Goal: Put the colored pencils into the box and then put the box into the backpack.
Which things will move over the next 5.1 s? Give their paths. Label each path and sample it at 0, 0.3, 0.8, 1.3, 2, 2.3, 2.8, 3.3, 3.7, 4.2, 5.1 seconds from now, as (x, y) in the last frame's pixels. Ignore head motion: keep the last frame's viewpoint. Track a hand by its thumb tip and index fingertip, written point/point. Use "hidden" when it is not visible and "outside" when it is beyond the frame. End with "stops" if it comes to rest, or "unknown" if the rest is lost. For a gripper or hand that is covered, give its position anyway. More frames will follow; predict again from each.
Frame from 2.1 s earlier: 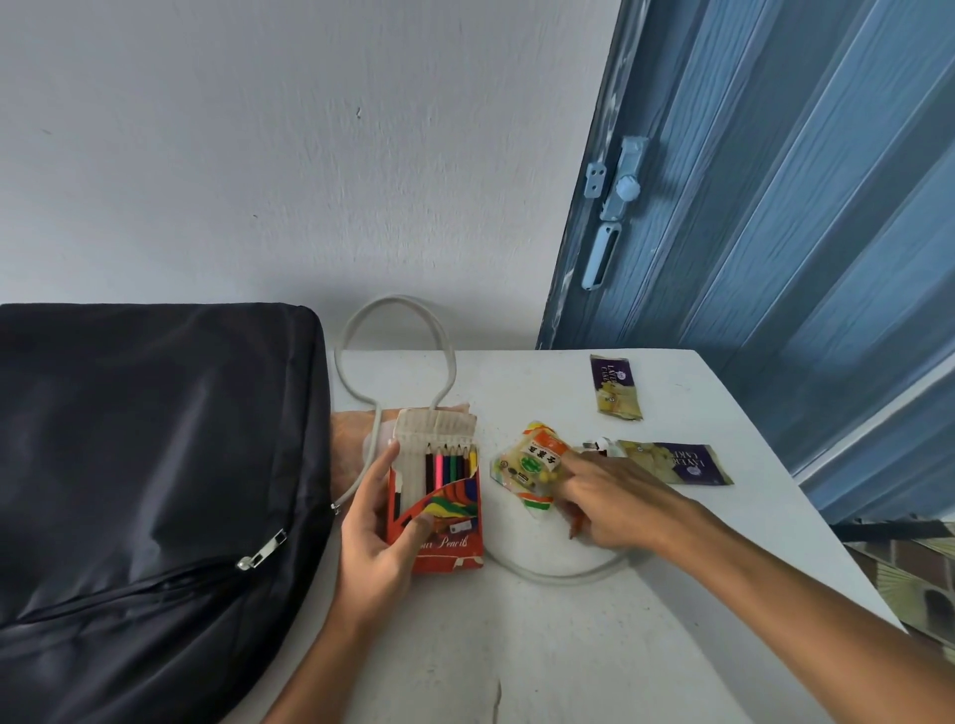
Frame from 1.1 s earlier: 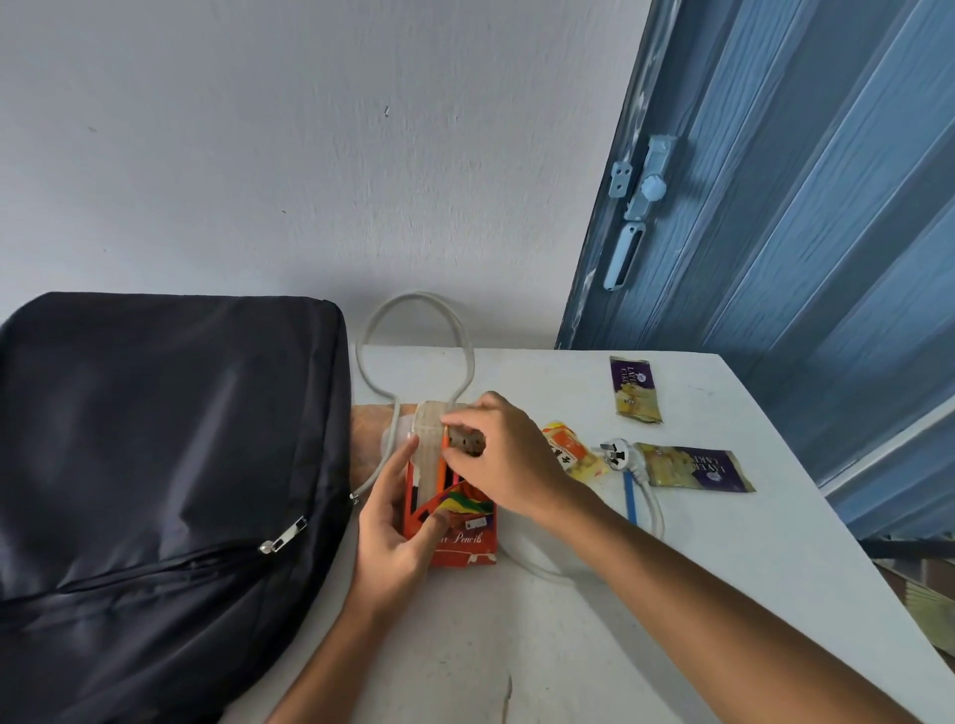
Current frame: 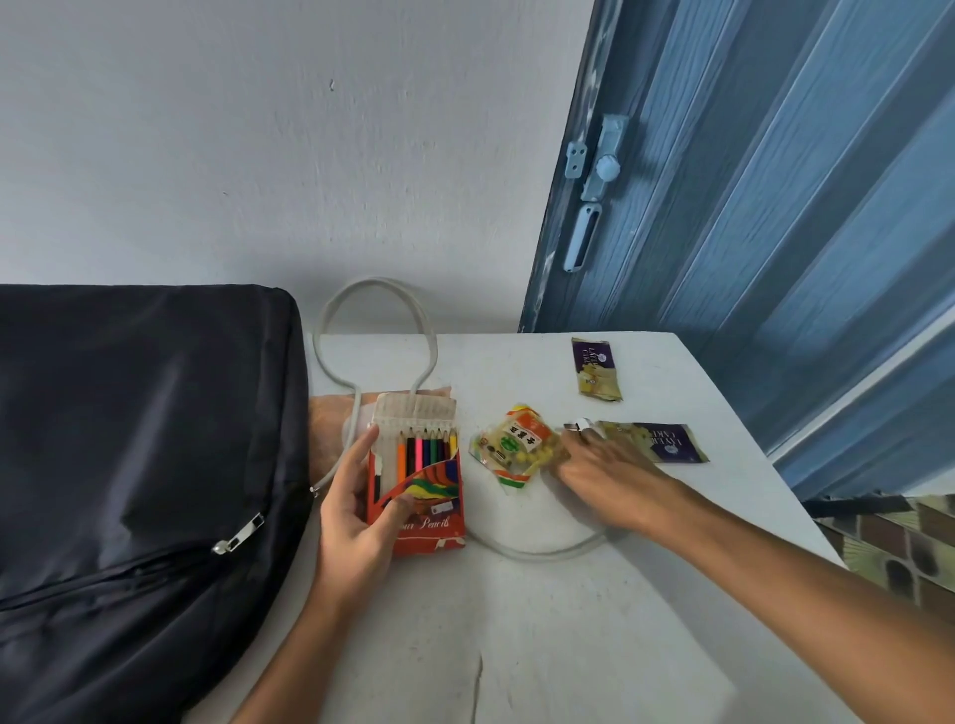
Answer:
orange colored pencil: (401, 460) (401, 460) (401, 460) (401, 460) (401, 460) (401, 460) (401, 460) (401, 460) (401, 460) (398, 502) hidden
blue colored pencil: (531, 451) (498, 445) (446, 434) (397, 452) (395, 461) (395, 463) (395, 463) (395, 463) (395, 463) (384, 503) hidden
red colored pencil box: (416, 488) (417, 488) (417, 487) (414, 492) (411, 490) (411, 490) (414, 486) (418, 487) (419, 485) (413, 532) (167, 561)
left hand: (413, 496)/(380, 429) (411, 493)/(379, 431) (413, 496)/(382, 429) (412, 499)/(378, 429) (406, 499)/(382, 424) (408, 498)/(381, 424) (398, 491)/(377, 433) (404, 490)/(379, 433) (411, 492)/(350, 428) (393, 535)/(375, 480) outside
right hand: (570, 467)/(558, 460) (554, 492)/(545, 485) (453, 420)/(442, 395) (403, 424)/(395, 389) (425, 451)/(388, 414) (444, 441)/(409, 416) (491, 463)/(479, 474) (498, 465)/(482, 475) (477, 464)/(474, 447) (482, 424)/(463, 400) (173, 587)/(214, 521)

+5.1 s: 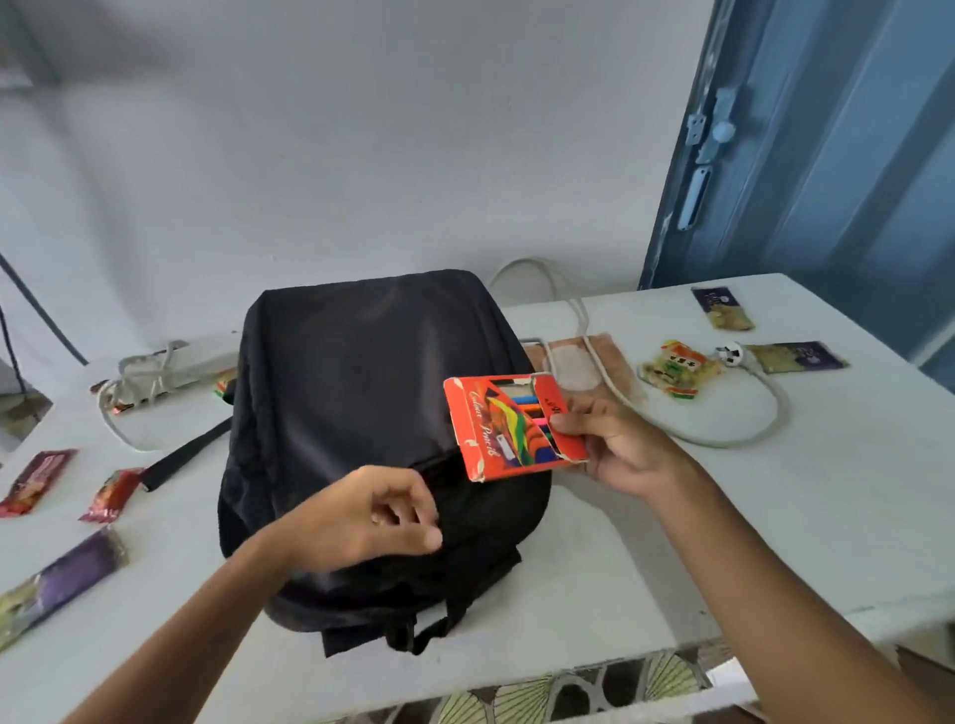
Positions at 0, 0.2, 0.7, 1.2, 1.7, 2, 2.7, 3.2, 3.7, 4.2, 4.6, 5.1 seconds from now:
red colored pencil box: (515, 425) (498, 428) (460, 487) (405, 372) (383, 336) (362, 335) (356, 357) hidden hidden hidden hidden hidden
black backpack: (385, 440) (384, 448) (394, 452) (387, 411) (385, 406) (385, 402) (387, 401) (382, 403) (386, 439) (390, 456) (385, 445) (406, 442)
left hand: (445, 542)/(434, 527) (443, 554)/(440, 549) (387, 306)/(380, 322) (358, 141)/(374, 155) (352, 111)/(366, 123) (357, 118)/(369, 132) (363, 117)/(378, 131) (375, 144)/(383, 163) (384, 201)/(391, 218) (428, 413)/(417, 416) (458, 544)/(452, 543) (454, 514)/(453, 509)
right hand: (545, 427)/(523, 407) (533, 433)/(510, 413) (481, 467)/(480, 451) (415, 385)/(421, 371) (361, 333)/(404, 325) (371, 319)/(365, 322) (365, 376)/(369, 364) (360, 359)/(376, 375) (351, 394)/(361, 388) (354, 392)/(293, 400) (467, 435)/(461, 413) (489, 456)/(482, 438)

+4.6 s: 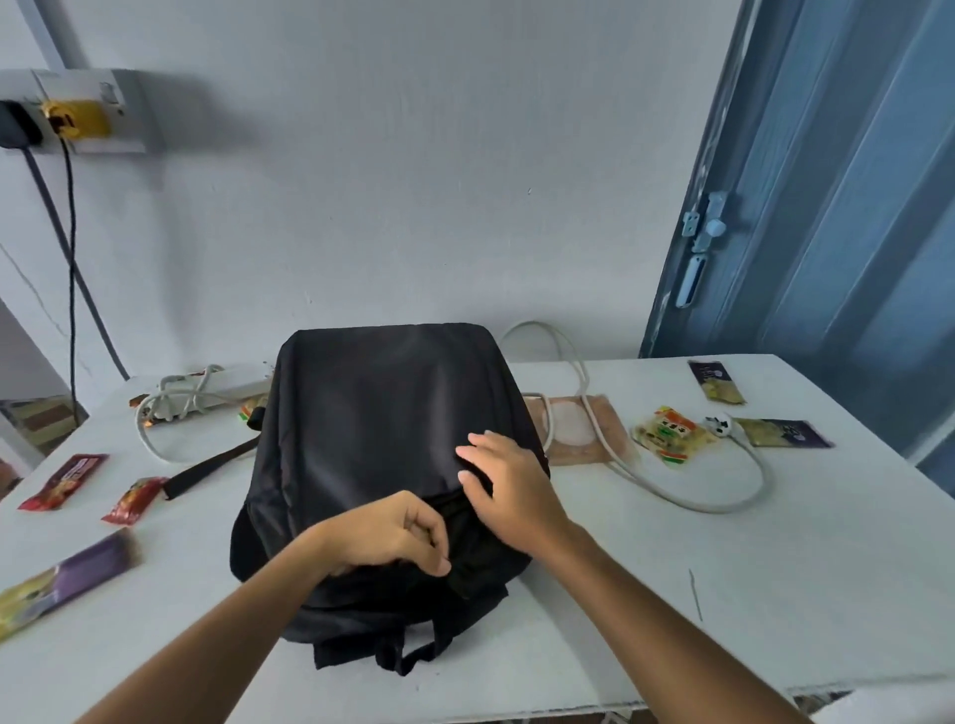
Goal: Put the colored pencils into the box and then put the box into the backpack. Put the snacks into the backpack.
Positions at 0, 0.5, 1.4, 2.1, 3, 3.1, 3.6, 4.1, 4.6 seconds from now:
yellow, green and orange snack packet: (675, 434) (675, 434) (675, 434) (675, 434) (663, 412) (645, 395) (496, 393) (416, 454) (390, 428)
left hand: (449, 574)/(443, 572) (448, 545)/(448, 542) (423, 538)/(418, 534) (473, 485)/(468, 466) (527, 452)/(525, 435) (494, 483)/(485, 468) (417, 510)/(419, 508) (410, 386)/(418, 388) (410, 344)/(422, 350)
right hand: (466, 475)/(463, 454) (485, 497)/(479, 480) (481, 509)/(472, 491) (570, 454)/(562, 460) (679, 418)/(670, 408) (658, 395)/(646, 387) (532, 390)/(520, 376) (459, 446)/(457, 439) (390, 466)/(384, 425)

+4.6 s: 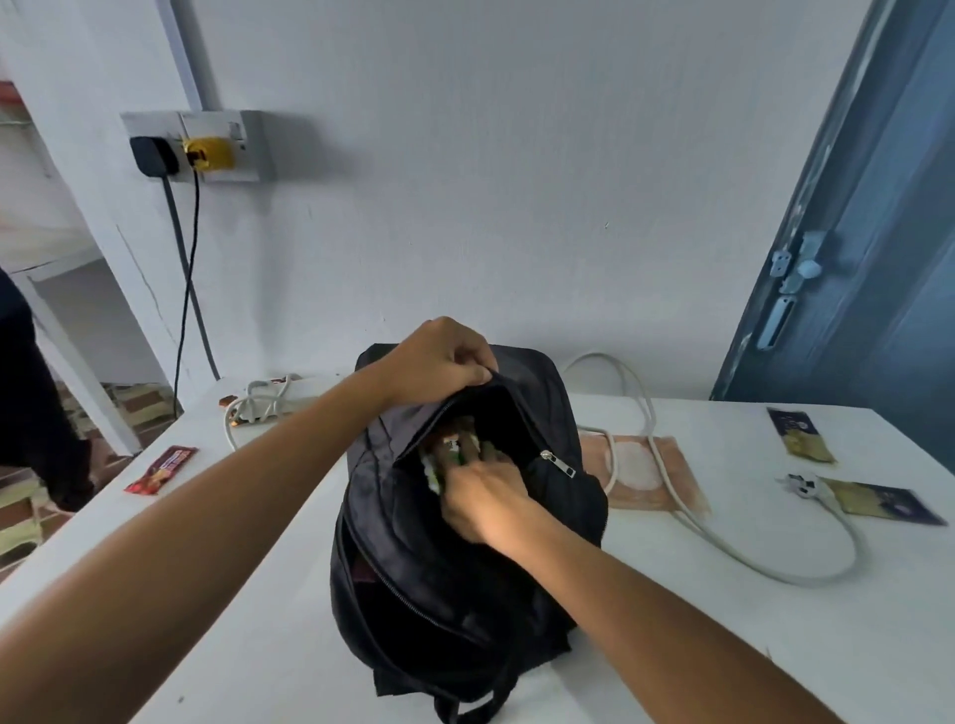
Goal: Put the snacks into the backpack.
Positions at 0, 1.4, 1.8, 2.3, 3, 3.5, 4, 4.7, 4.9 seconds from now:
black backpack: (466, 515) (453, 479) (459, 484) (458, 485) (458, 521) (467, 520) (465, 516) (469, 470) (469, 470)
yellow, green and orange snack packet: (452, 451) (491, 508) stops
purple and gold snack packet: (883, 502) (906, 498) (898, 505) (844, 468) (483, 487) (462, 462) hidden hidden hidden
left hand: (483, 374)/(495, 381) (513, 475)/(510, 471) (528, 482)/(513, 476) (516, 491)/(513, 481) (515, 446)/(506, 450) (500, 398)/(512, 406) (495, 413)/(507, 424) (647, 439)/(659, 446) (699, 439)/(710, 444)
right hand: (451, 489)/(447, 447) (847, 506)/(825, 494) (852, 510)/(830, 484) (862, 496)/(866, 487) (503, 505)/(494, 489) (483, 454)/(473, 452) (451, 469)/(451, 465) (682, 458)/(670, 458) (787, 440)/(769, 434)

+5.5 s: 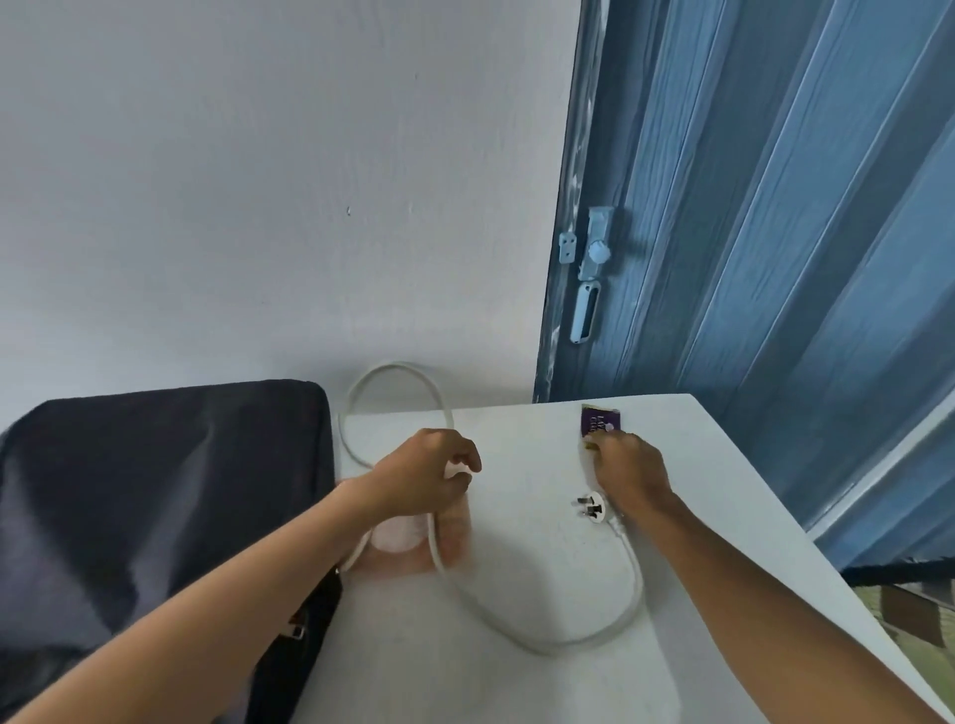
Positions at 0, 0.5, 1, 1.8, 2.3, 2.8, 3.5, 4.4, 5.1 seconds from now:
black backpack: (164, 552) (164, 552) (112, 646) (92, 657) (126, 643) (130, 637) (134, 633) (117, 657) (106, 660)
purple and gold snack packet: (601, 430) (324, 413) outside outside hidden hidden hidden hidden hidden
orange pouch with white circle: (406, 537) (406, 537) (406, 537) (406, 537) (406, 537) (406, 510) (400, 497) (74, 679) outside
white power cord with plug: (448, 581) (448, 581) (448, 581) (448, 581) (437, 586) (501, 551) (420, 578) stops
left hand: (462, 471)/(477, 467) (219, 601)/(200, 572) (27, 626)/(26, 635) outside (101, 619)/(102, 613) (146, 616)/(142, 617) (138, 625)/(128, 612) (35, 516)/(36, 520) (25, 478)/(14, 489)
right hand: (603, 446)/(592, 438) (362, 439)/(351, 426) (34, 653)/outside outside (402, 572)/(409, 563) (421, 512)/(459, 495) (414, 477)/(438, 462) (128, 614)/(152, 549) (80, 576)/(66, 571)

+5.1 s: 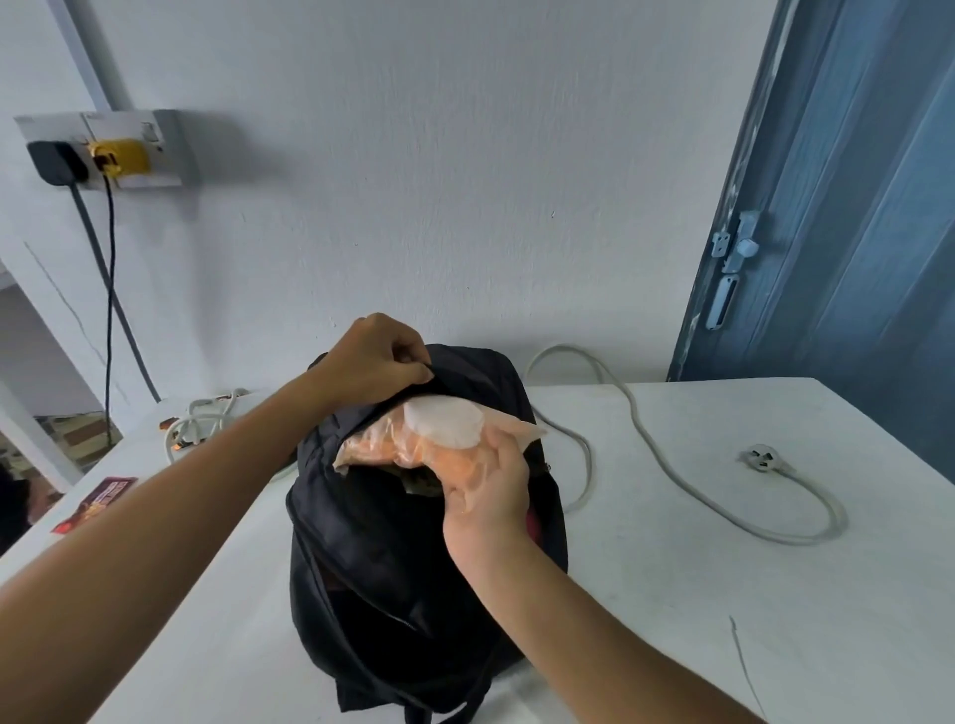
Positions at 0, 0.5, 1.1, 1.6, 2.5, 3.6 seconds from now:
black backpack: (425, 525) (434, 526) (428, 515) (426, 523) (428, 522) (445, 503)
orange pouch with white circle: (436, 440) (442, 436) (437, 415) (437, 431) hidden hidden
left hand: (426, 374)/(425, 379) (435, 371)/(435, 375) (425, 365)/(425, 372) (424, 383)/(424, 384) (423, 396)/(419, 402) (232, 527)/(241, 519)
right hand: (480, 432)/(479, 425) (423, 436)/(423, 436) (438, 412)/(450, 401) (396, 425)/(406, 420) (396, 453)/(418, 457) (425, 467)/(397, 471)

